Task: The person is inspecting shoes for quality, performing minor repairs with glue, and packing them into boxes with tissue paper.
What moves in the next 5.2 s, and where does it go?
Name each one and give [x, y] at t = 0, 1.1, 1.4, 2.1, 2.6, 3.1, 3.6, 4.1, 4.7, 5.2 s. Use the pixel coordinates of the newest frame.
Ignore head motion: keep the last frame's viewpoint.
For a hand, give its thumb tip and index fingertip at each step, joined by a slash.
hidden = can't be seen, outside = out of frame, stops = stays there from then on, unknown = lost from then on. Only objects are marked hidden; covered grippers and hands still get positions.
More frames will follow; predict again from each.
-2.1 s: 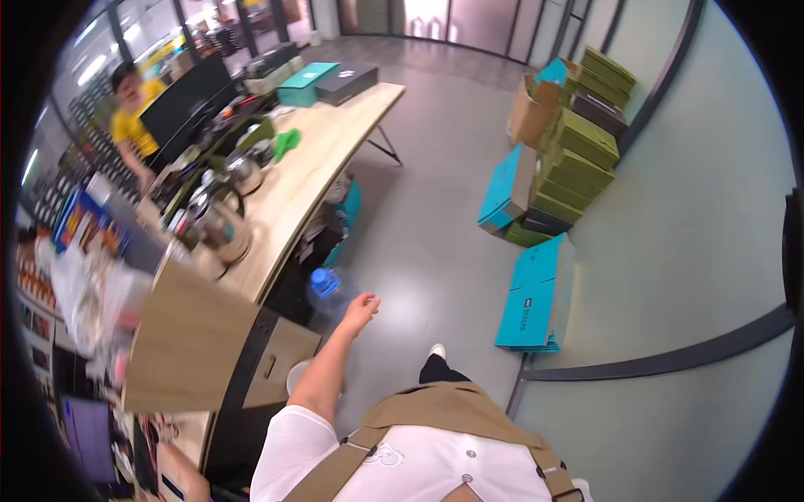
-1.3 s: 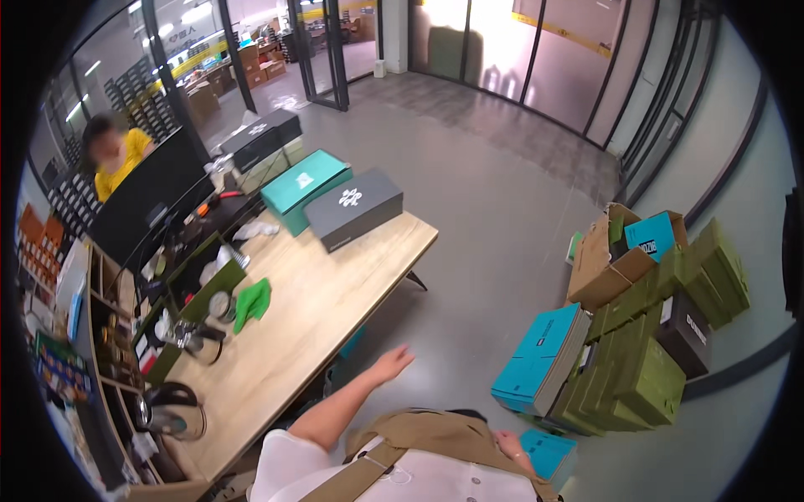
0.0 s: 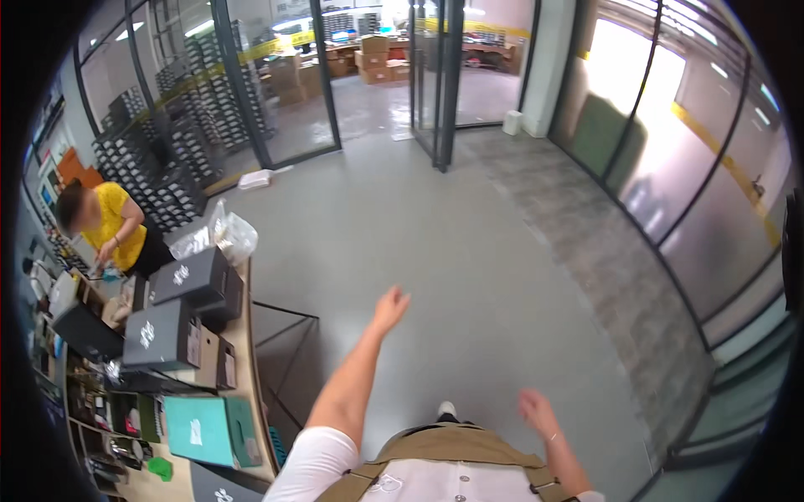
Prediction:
left hand: [409, 305]/[399, 296] [361, 180]/[358, 185] [351, 243]/[349, 250] [357, 111]/[356, 113] [352, 125]/[351, 128] [366, 79]/[366, 81] [377, 104]/[375, 106] [410, 63]/[410, 65] [411, 70]/[410, 73] [416, 62]/[415, 63]
right hand: [520, 405]/[517, 399] [377, 66]/[371, 52] [393, 69]/[389, 64] [408, 129]/[408, 133] [379, 97]/[379, 99] [403, 101]/[405, 105] [415, 75]/[417, 77] [427, 86]/[428, 88] [428, 64]/[429, 66] [438, 68]/[439, 69]

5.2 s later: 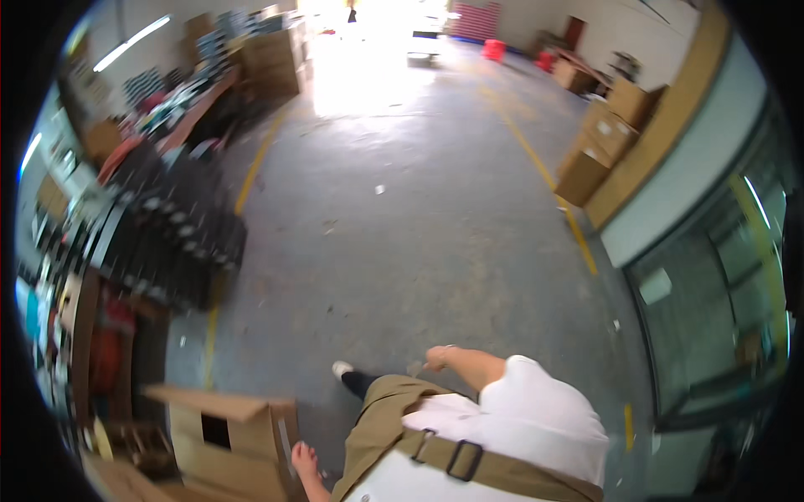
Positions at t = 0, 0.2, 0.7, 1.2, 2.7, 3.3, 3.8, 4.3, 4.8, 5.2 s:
silver high-heeled shoe: hidden hidden hidden hidden [64, 315] [64, 315] [59, 321] [68, 322] [46, 308] [51, 314]
silver high-heeled shoe: hidden hidden hidden hidden [56, 345] [56, 345] [56, 345] [63, 351] [40, 325] [44, 317]
left hand: [306, 444]/[306, 442] [280, 415]/[281, 415] [206, 360]/[209, 362] [160, 353]/[164, 357] [111, 352]/[120, 352] [63, 339]/[65, 340] [54, 322]/[56, 321] [66, 355]/[65, 349] [41, 324]/[41, 322] [40, 311]/[42, 311]
right hand: [421, 368]/[435, 367] [358, 337]/[365, 336] [283, 334]/[289, 334] [232, 313]/[239, 314] [97, 308]/[100, 307] [67, 318]/[66, 314] [51, 319]/[49, 316] [62, 324]/[64, 321] [35, 303]/[40, 305] [42, 309]/[44, 309]

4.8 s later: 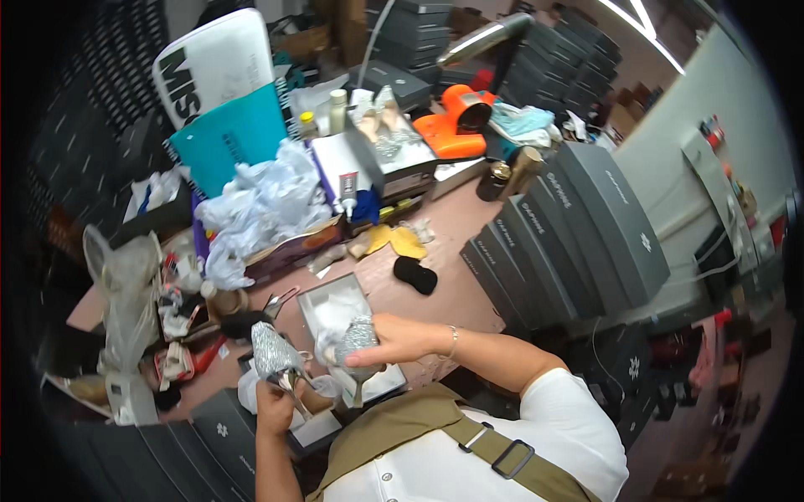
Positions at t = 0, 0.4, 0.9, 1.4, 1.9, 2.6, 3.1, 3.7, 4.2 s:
silver high-heeled shoe: [356, 348] [348, 346] [381, 340] [402, 328] [414, 340] stops
silver high-heeled shoe: [279, 359] [329, 371] [340, 357] [339, 363] [385, 360] [351, 344] stops
dark red tote bag: hidden hidden hidden hidden hidden hidden outside outside [397, 3]
white tissue paper sheet: [254, 389] [254, 389] [254, 389] [254, 389] [254, 389] [276, 387] stops
left hand: [303, 385]/[301, 369] [329, 357]/[335, 349] [321, 329]/[343, 318] [316, 340]/[338, 326] [361, 390]/[359, 381] [295, 379]/[283, 369] [292, 377]/[287, 375] [302, 406]/[286, 399] [304, 391]/[291, 382]
right hand: [350, 361]/[355, 354] [347, 356]/[343, 342] [367, 301]/[349, 316] [385, 296]/[374, 311] [377, 335]/[361, 337] [375, 336]/[372, 317] [444, 77]/[459, 60] [400, 25]/[426, 21] outside

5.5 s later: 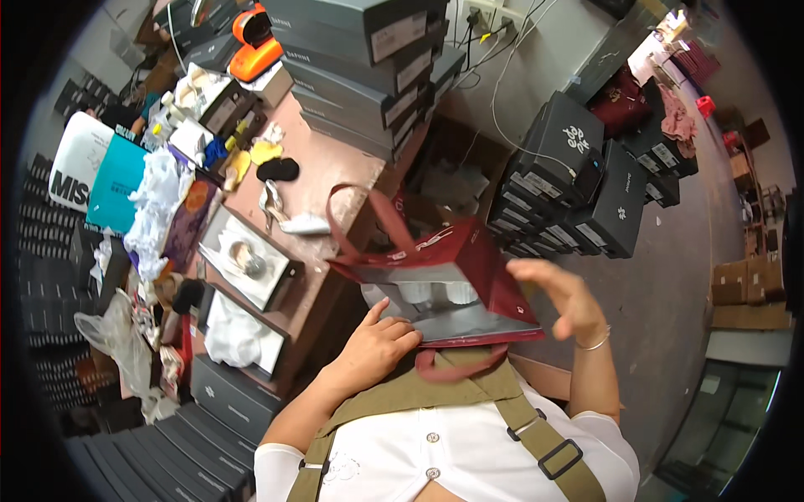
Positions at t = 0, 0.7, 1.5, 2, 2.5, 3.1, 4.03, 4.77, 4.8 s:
dark red tote bag: [437, 282] [505, 295] [457, 305] [442, 304] [439, 319] [440, 307] [456, 290] [411, 329] [407, 331]
left hand: [405, 344]/[416, 337] [475, 350]/[481, 344] [429, 360]/[442, 350] [429, 369]/[441, 359] [439, 386]/[447, 372] [444, 376]/[454, 362] [465, 375]/[470, 363] [426, 368]/[397, 356] [421, 377]/[390, 369]
right hand: [542, 341]/[517, 272] [494, 316]/[490, 312] [450, 332]/[437, 324] [450, 323]/[440, 306] [454, 326]/[449, 312] [450, 322]/[433, 303] [463, 242]/[453, 222] [457, 333]/[452, 331] [451, 334]/[447, 332]

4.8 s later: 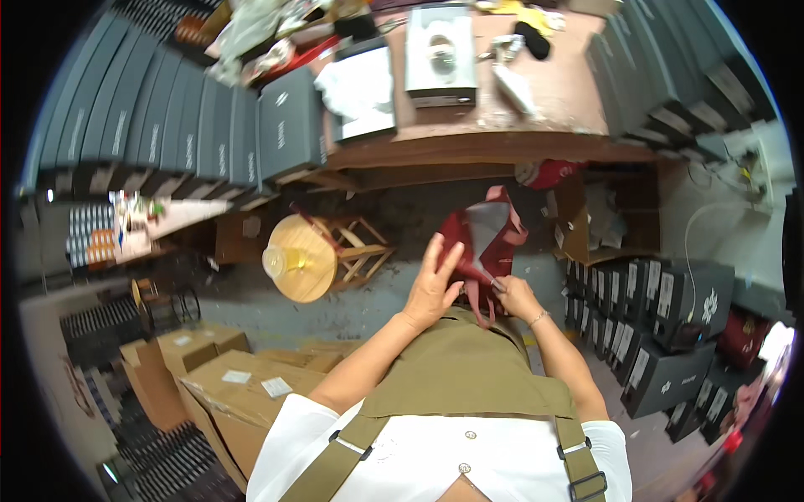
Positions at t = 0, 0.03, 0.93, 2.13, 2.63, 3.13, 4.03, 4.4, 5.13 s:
dark red tote bag: [480, 245] [478, 242] [386, 175] [385, 174] [371, 166] [381, 162] [344, 171] [371, 192] [394, 196]
left hand: [459, 281]/[458, 244] [446, 281]/[440, 245] [445, 340]/[434, 339] [404, 253]/[394, 255] [376, 167]/[381, 181] [379, 160]/[371, 171] [430, 248]/[426, 247] [434, 272]/[431, 268] [401, 264]/[389, 255]
right hand: [497, 291]/[495, 286] [493, 286]/[491, 282] [381, 169]/[389, 166] [393, 161]/[394, 155] [382, 144]/[376, 143] [402, 146]/[393, 146] [342, 154]/[336, 162] [344, 164]/[344, 175] [401, 205]/[399, 203]

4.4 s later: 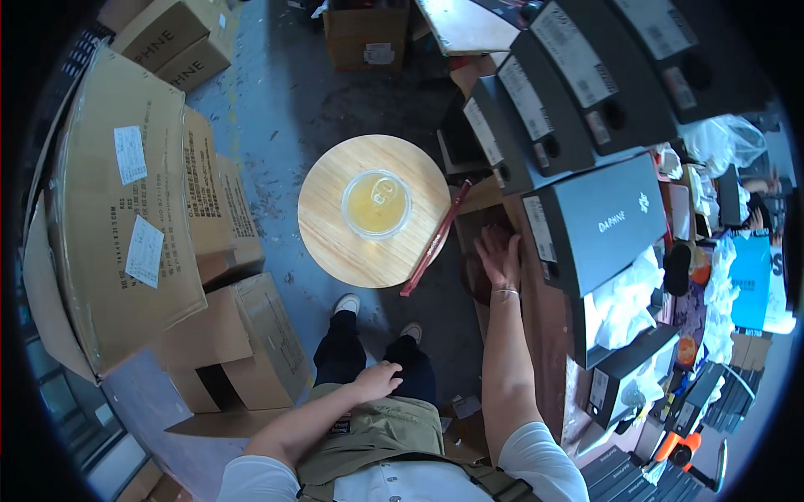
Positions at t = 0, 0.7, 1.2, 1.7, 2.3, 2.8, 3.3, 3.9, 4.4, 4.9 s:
dark red tote bag: [480, 276] [480, 309] [455, 410] [431, 456] [446, 453] [488, 488] [507, 485] hidden hidden hidden
left hand: [400, 381]/[399, 368] [411, 371]/[416, 348] [402, 379]/[426, 383] [401, 447]/[415, 445] [405, 478]/[409, 465] [444, 432]/[449, 422] [469, 446]/[466, 431] [499, 421]/[498, 407] [510, 429]/[512, 416] [562, 474]/[571, 467]
right hand: [517, 236]/[497, 229] [474, 329]/[474, 323] [432, 430]/[423, 420] [412, 496]/[436, 476] [443, 484]/[447, 472] [475, 500]/[473, 491] [497, 496]/[497, 491] [540, 462]/[542, 457] [528, 469]/[524, 466] [526, 457]/[525, 452]

